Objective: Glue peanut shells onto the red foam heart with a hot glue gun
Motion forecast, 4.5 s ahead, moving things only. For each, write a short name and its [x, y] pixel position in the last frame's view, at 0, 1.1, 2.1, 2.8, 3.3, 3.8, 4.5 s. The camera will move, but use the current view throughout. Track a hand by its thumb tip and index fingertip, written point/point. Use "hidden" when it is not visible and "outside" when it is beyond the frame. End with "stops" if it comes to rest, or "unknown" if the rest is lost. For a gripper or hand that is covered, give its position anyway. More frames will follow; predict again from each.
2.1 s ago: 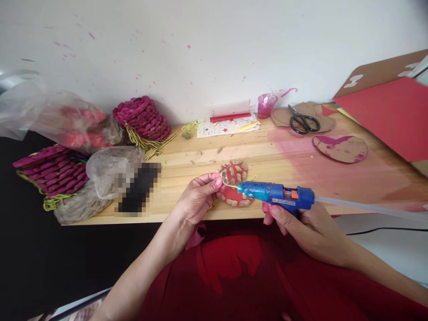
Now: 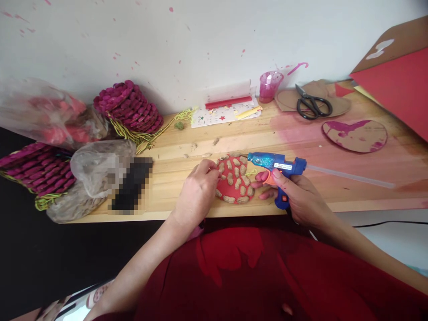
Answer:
left hand: [218, 177]/[221, 180] [212, 174]/[221, 176] [216, 175]/[220, 180] [213, 192]/[225, 179] [216, 191]/[225, 179] [215, 194]/[225, 181] [212, 192]/[225, 180]

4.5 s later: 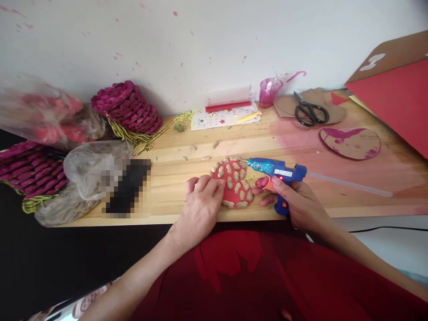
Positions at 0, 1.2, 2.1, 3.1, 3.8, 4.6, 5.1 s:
peanut shell: [216, 144] [216, 144] [216, 144] [216, 144] [216, 144] [221, 176] [221, 184]
left hand: [211, 196]/[224, 184] [212, 196]/[224, 185] [213, 194]/[224, 184] [217, 192]/[225, 184] [198, 151]/[200, 152] [220, 172]/[221, 174] [226, 190]/[223, 191]

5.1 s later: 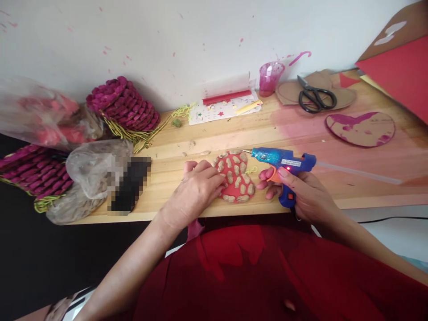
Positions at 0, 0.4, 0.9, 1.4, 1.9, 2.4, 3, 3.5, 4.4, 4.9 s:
peanut shell: [221, 179] [221, 185] [223, 184] [221, 185] [222, 185] [224, 184] [225, 185] [226, 187] [230, 191] [230, 191]
left hand: [225, 186]/[223, 186] [211, 182]/[214, 184] [220, 183]/[220, 186] [212, 179]/[209, 184] [213, 182]/[215, 183] [217, 183]/[221, 185] [220, 183]/[223, 188] [229, 187]/[229, 194] [215, 185]/[220, 185] [224, 187]/[226, 188]

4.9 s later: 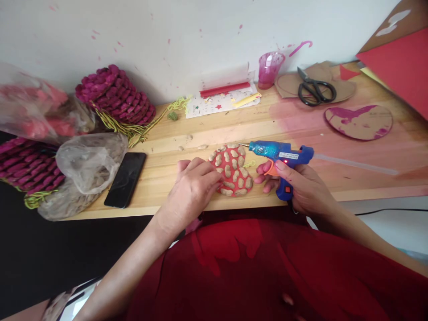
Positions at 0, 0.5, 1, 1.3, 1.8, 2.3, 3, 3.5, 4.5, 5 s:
blue hot glue gun: [282, 152] [282, 152] [282, 153] [281, 154] [292, 163] [283, 181] stops
peanut shell: [228, 185] hidden hidden hidden [214, 168] [213, 178] stops
left hand: [222, 181]/[224, 182] [230, 184]/[228, 188] [232, 185]/[229, 190] [231, 185]/[227, 191] [216, 173]/[213, 171] [214, 179]/[212, 179] [215, 180]/[214, 178] stops
right hand: [274, 161]/[265, 170] [272, 161]/[266, 169] [271, 162]/[264, 170] [270, 163]/[264, 171] [280, 177]/[267, 189] [270, 198]/[266, 211] [270, 197]/[267, 213] stops

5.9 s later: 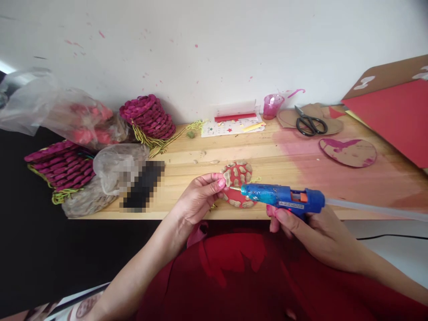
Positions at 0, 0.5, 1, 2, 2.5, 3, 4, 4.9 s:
blue hot glue gun: [284, 196] [282, 197] [281, 196] [280, 198] [283, 174] [278, 174] stops
peanut shell: [227, 180] [227, 179] [227, 180] [227, 181] [236, 189] hidden hidden hidden
left hand: [228, 181]/[225, 182] [229, 182]/[225, 182] [228, 183]/[225, 183] [229, 183]/[226, 184] [231, 190]/[238, 192] [233, 194]/[237, 198] [233, 197]/[238, 201] [236, 217]/[242, 197]
right hand: [277, 210]/[277, 228] [274, 211]/[276, 226] [274, 212]/[277, 229] [273, 210]/[275, 225] [276, 179]/[267, 188] [269, 182]/[264, 187] stops

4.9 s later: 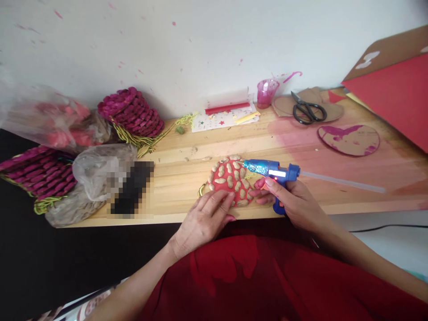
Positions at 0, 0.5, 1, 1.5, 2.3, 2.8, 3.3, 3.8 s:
left hand: [231, 217]/[235, 196] [237, 221]/[234, 195] [239, 219]/[235, 195] [235, 214]/[235, 196] [233, 211]/[236, 197] [233, 210]/[236, 197] [235, 213]/[235, 197] [237, 214]/[235, 197]
right hand: [264, 179]/[256, 184] [263, 179]/[255, 182] [263, 179]/[258, 181] [269, 180]/[261, 185] stops

